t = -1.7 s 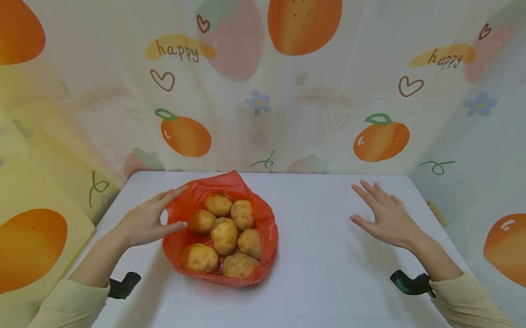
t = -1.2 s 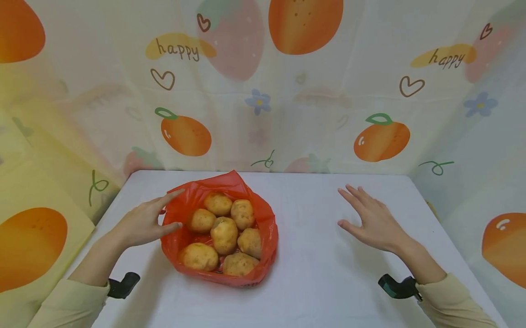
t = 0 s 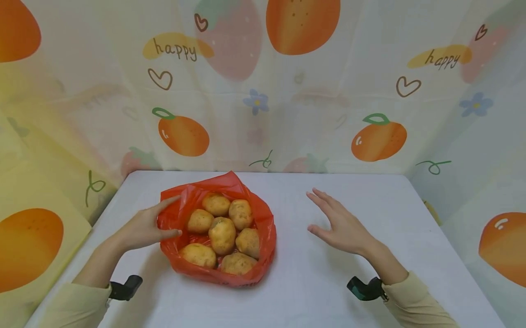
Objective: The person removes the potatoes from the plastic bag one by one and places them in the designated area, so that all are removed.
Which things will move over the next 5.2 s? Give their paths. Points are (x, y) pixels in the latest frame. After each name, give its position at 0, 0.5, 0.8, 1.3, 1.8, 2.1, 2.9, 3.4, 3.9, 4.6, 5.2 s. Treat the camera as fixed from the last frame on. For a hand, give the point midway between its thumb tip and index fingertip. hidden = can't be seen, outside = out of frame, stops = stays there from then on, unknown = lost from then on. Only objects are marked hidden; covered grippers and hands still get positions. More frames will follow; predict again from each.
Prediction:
right hand: (302, 210) (287, 214) (276, 217) (255, 223) (238, 232) (234, 236) (244, 234) (246, 236) stops

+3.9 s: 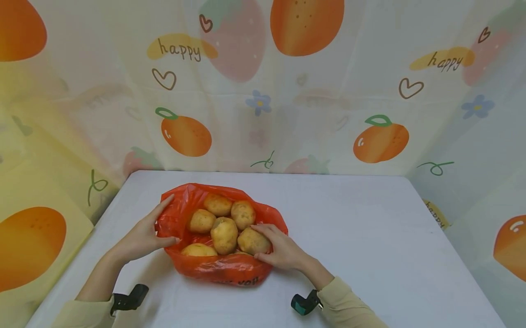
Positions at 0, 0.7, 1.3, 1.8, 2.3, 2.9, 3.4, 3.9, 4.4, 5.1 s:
yellow-brown potato: (254, 241) (254, 241) (255, 239) (255, 234) (260, 223) (270, 212) (282, 203) (291, 196) (300, 193) (308, 193)
right hand: (249, 240) (248, 240) (249, 238) (249, 232) (257, 223) (267, 211) (278, 203) (288, 196) (295, 194) (303, 193)

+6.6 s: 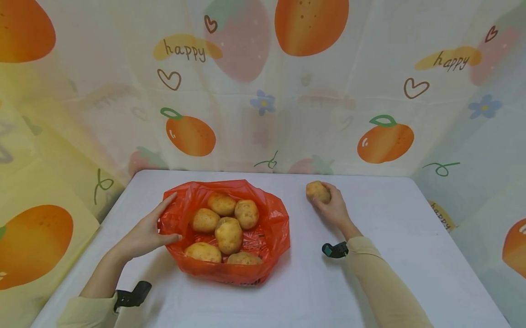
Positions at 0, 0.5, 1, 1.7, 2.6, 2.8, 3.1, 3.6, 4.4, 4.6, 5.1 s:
right hand: (314, 191) (313, 191) (315, 191) (315, 190) (319, 189) (318, 189) (315, 189) (303, 189) (263, 200) (251, 213) (239, 229)

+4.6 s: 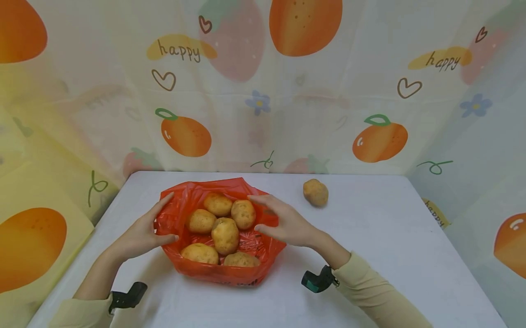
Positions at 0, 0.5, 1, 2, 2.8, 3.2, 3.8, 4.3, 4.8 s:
large yellow-brown potato: (241, 261) (241, 261) (241, 261) (241, 261) (241, 263) (241, 263) (240, 259) (238, 255) (238, 249)
right hand: (247, 213) (236, 229) (232, 243) (232, 258) (233, 260) (235, 262) (234, 258) (232, 251) (232, 244)

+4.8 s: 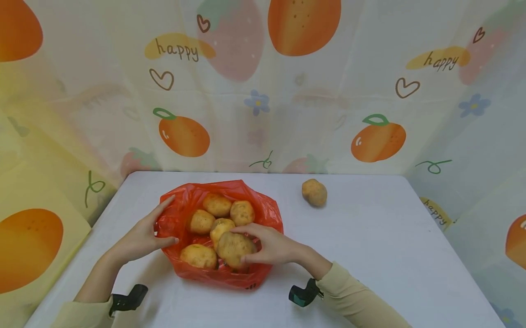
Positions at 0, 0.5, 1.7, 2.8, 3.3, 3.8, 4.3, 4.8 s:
large yellow-brown potato: (237, 250) (242, 236) (272, 208) (313, 187) (330, 184) (338, 185) (342, 187) (342, 192)
right hand: (231, 244) (237, 232) (270, 205) (312, 185) (329, 181) (336, 181) (339, 182) (340, 185)

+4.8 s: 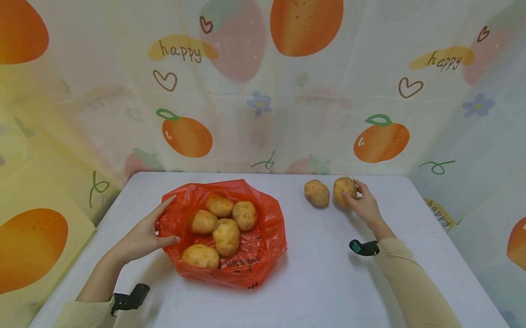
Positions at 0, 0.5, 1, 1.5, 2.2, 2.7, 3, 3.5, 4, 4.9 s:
right hand: (343, 186) (340, 187) (338, 189) (339, 189) (338, 191) (338, 190) (339, 190) (342, 188) (336, 188) (299, 191)

